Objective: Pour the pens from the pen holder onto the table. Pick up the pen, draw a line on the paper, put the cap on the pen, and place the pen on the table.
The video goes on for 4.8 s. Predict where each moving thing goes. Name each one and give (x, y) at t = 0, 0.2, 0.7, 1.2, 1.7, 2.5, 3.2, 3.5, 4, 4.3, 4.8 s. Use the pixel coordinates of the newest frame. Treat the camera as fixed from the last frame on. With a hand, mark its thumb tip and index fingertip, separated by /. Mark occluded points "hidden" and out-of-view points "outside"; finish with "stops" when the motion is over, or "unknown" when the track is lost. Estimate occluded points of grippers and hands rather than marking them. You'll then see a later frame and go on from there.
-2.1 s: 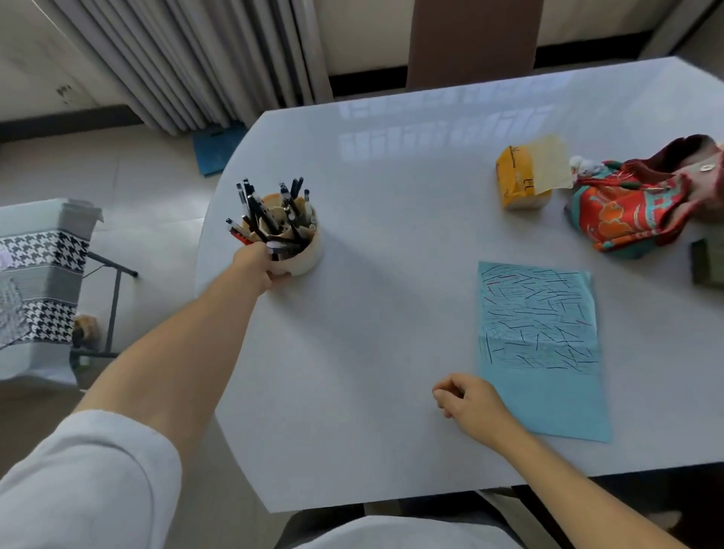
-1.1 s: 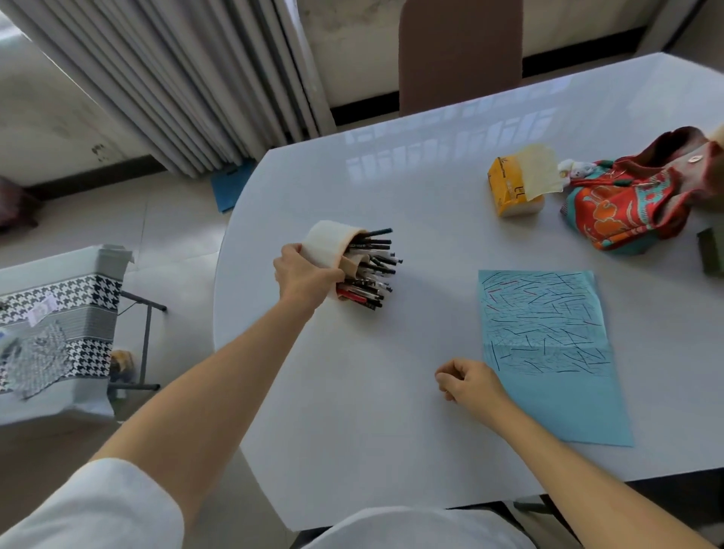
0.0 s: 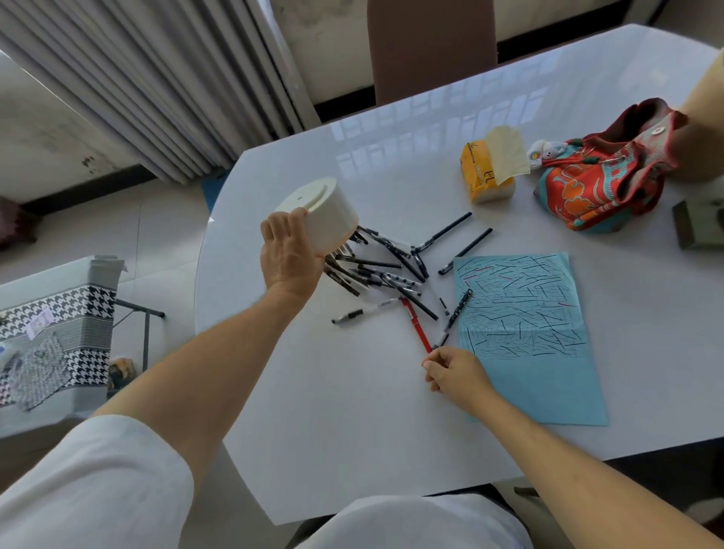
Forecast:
cream pen holder: (320, 217) (309, 216) (225, 236) (231, 258) (240, 254) stops
blue paper with drawn lines: (527, 337) (527, 337) (527, 337) (527, 337) (527, 337) (527, 337) (450, 388) (416, 394) (416, 387) stops
black pen with white pattern: (455, 316) (455, 316) (455, 316) (455, 316) (454, 319) (506, 348) (462, 390) (434, 419) (411, 429) (486, 395) (447, 425)
left hand: (320, 257)/(301, 217) (305, 256)/(292, 215) (247, 250)/(198, 254) (216, 269)/(219, 280) (245, 307)/(247, 310) (391, 395)/(398, 388) (386, 463)/(400, 432) (367, 474)/(377, 441) (378, 449)/(379, 449) (358, 453)/(357, 450) (388, 460)/(385, 456)
right hand: (428, 366)/(426, 373) (428, 365)/(427, 373) (428, 365)/(425, 372) (429, 369)/(427, 376) (450, 332)/(460, 351) (496, 362)/(496, 372) (448, 405)/(447, 407) (419, 423)/(413, 430) (396, 424)/(389, 444) (465, 392)/(457, 396) (432, 422)/(430, 423)

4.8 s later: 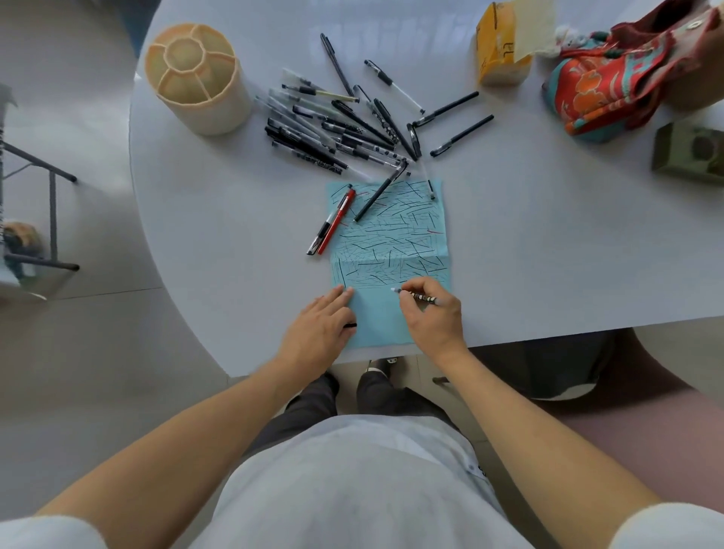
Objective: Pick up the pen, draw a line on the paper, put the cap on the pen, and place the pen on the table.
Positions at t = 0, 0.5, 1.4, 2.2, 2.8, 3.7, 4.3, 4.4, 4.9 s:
black pen with white pattern: (419, 297) (428, 296) (408, 296) (528, 269) (547, 265) stops
solid black pen: (380, 190) (380, 190) (380, 190) (384, 189) (398, 220) (447, 293) (448, 289) (444, 292) (467, 286)
left hand: (352, 327)/(350, 324) (354, 323)/(353, 320) (370, 302)/(370, 300) (364, 225)/(361, 213) (401, 228)/(397, 226) (404, 298)/(401, 295) (363, 318)/(360, 310) (363, 319)/(360, 312) (371, 312)/(366, 304)
right hand: (404, 294)/(402, 293) (416, 293)/(412, 292) (395, 293)/(393, 297) (521, 263)/(530, 257) (451, 255)/(446, 225) (436, 290)/(432, 294) (435, 290)/(429, 285) (429, 294)/(424, 288) (450, 284)/(449, 284)

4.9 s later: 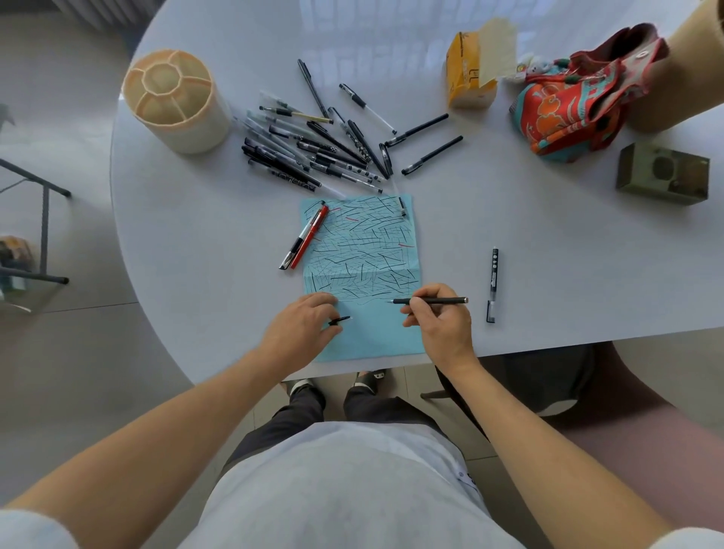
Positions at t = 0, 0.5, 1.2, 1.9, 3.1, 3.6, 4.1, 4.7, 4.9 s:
solid black pen: (430, 300) (405, 305) (475, 275) hidden (483, 264) stops
solid black pen: (432, 155) (432, 155) (432, 155) (432, 153) (390, 297) (413, 307) (423, 309) (384, 309) (391, 298)
left hand: (339, 325)/(335, 318) (359, 316)/(355, 309) (366, 305)/(367, 282) (318, 324)/(325, 283) (352, 306)/(346, 311) (316, 329)/(315, 326) (318, 327)/(316, 326) (348, 319)/(345, 318) (352, 311)/(346, 319)
right hand: (416, 298)/(414, 298) (397, 304)/(394, 307) (459, 273)/(457, 278) (424, 155)/(428, 177) (374, 295)/(371, 303) (401, 305)/(396, 302) (412, 305)/(408, 305) (372, 307)/(370, 313) (376, 297)/(371, 305)

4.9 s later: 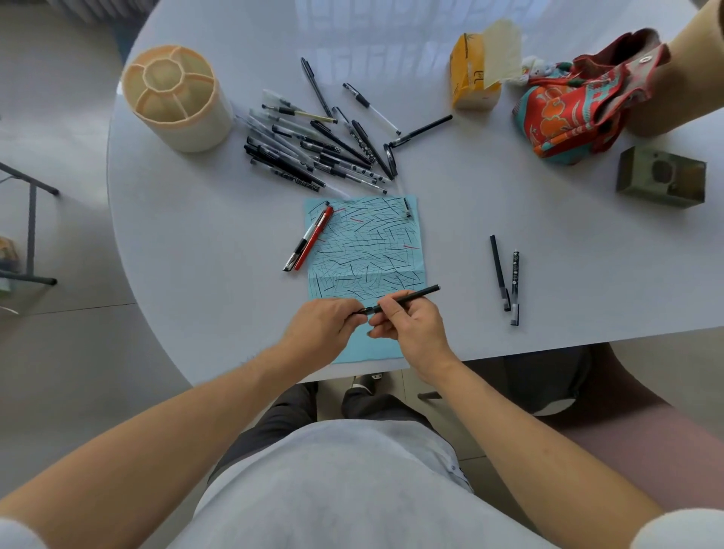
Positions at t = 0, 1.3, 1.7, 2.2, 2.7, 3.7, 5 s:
solid black pen: (399, 300) hidden (480, 271) stops
clear pen with black cap: (397, 181) (402, 172) (382, 286) (439, 289) (430, 305) (384, 297) (226, 258)
left hand: (359, 313)/(353, 321) (317, 325)/(318, 295) (346, 292)/(350, 259) (335, 311)/(334, 309) (329, 320)/(330, 315) (342, 316)/(344, 310) (254, 273)/(240, 254)
right hand: (384, 299)/(378, 307) (414, 186)/(417, 189) (393, 291)/(397, 287) (421, 286)/(410, 293) (413, 304)/(410, 302) (379, 295)/(377, 300) (323, 245)/(331, 250)

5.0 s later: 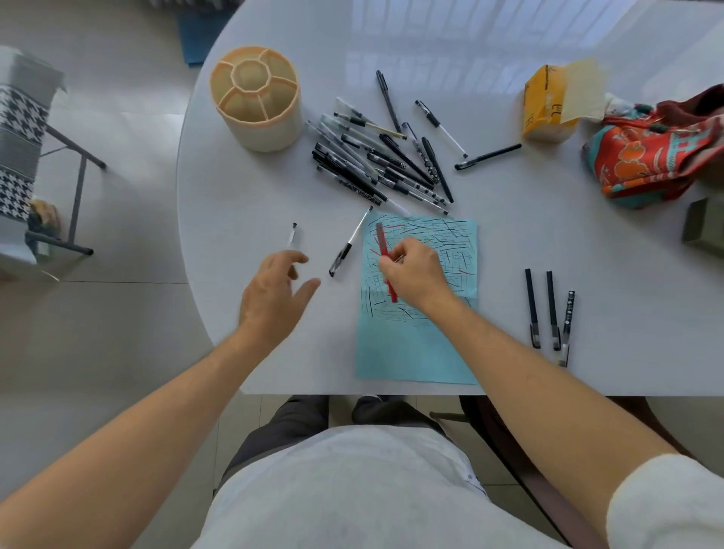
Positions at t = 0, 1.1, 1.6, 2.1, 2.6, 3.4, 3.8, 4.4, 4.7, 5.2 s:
red pen: (386, 261) (490, 348) (498, 355) (483, 353) (500, 326) (565, 322) stops
clear pen with black cap: (350, 242) (350, 242) (350, 242) (350, 242) (350, 242) (428, 278) (457, 313) (456, 320) (516, 300) (429, 343)
left hand: (313, 280)/(302, 260) (375, 356)/(376, 348) (392, 351)/(390, 338) (407, 347)/(406, 341) (419, 335)/(415, 315) (389, 292)/(391, 287) (405, 318)/(398, 323) (401, 328)/(400, 340) (349, 326)/(350, 334) (376, 358)/(373, 354)
right hand: (383, 261)/(389, 267) (465, 337)/(457, 331) (467, 338)/(464, 337) (458, 333)/(455, 332) (463, 303)/(463, 314) (425, 290)/(425, 284) (440, 303)/(430, 312) (432, 308)/(421, 318) (499, 289)/(489, 294) (410, 335)/(404, 329)

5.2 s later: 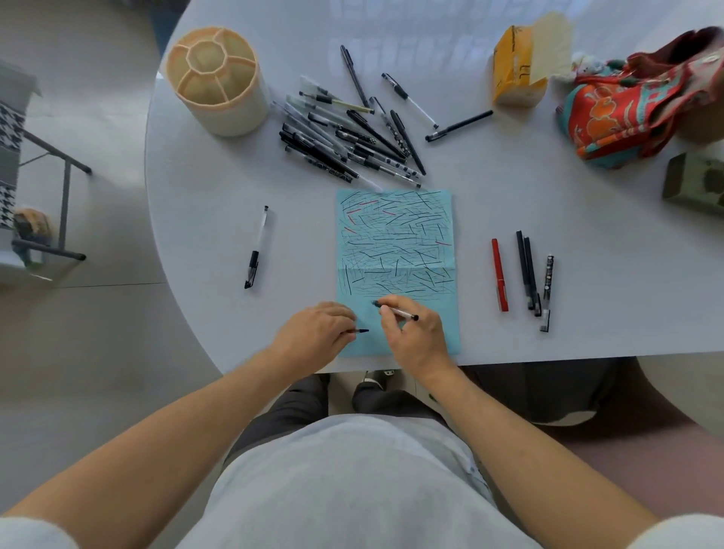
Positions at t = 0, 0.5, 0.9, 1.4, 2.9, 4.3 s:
clear pen with black cap: (396, 311) (426, 302) (409, 310) (383, 287) (243, 242) (243, 242)
translucent white pen: (364, 181) (364, 181) (364, 181) (364, 181) (417, 268) (433, 301)
left hand: (354, 334)/(351, 330) (359, 320)/(357, 317) (371, 319)/(369, 321) (357, 303)/(356, 303) (388, 293)/(390, 288) (357, 337)/(351, 334)
right hand: (386, 308)/(380, 304) (416, 300)/(415, 301) (403, 307)/(401, 310) (378, 283)/(376, 285) (398, 271)/(390, 280) (419, 296)/(418, 299)

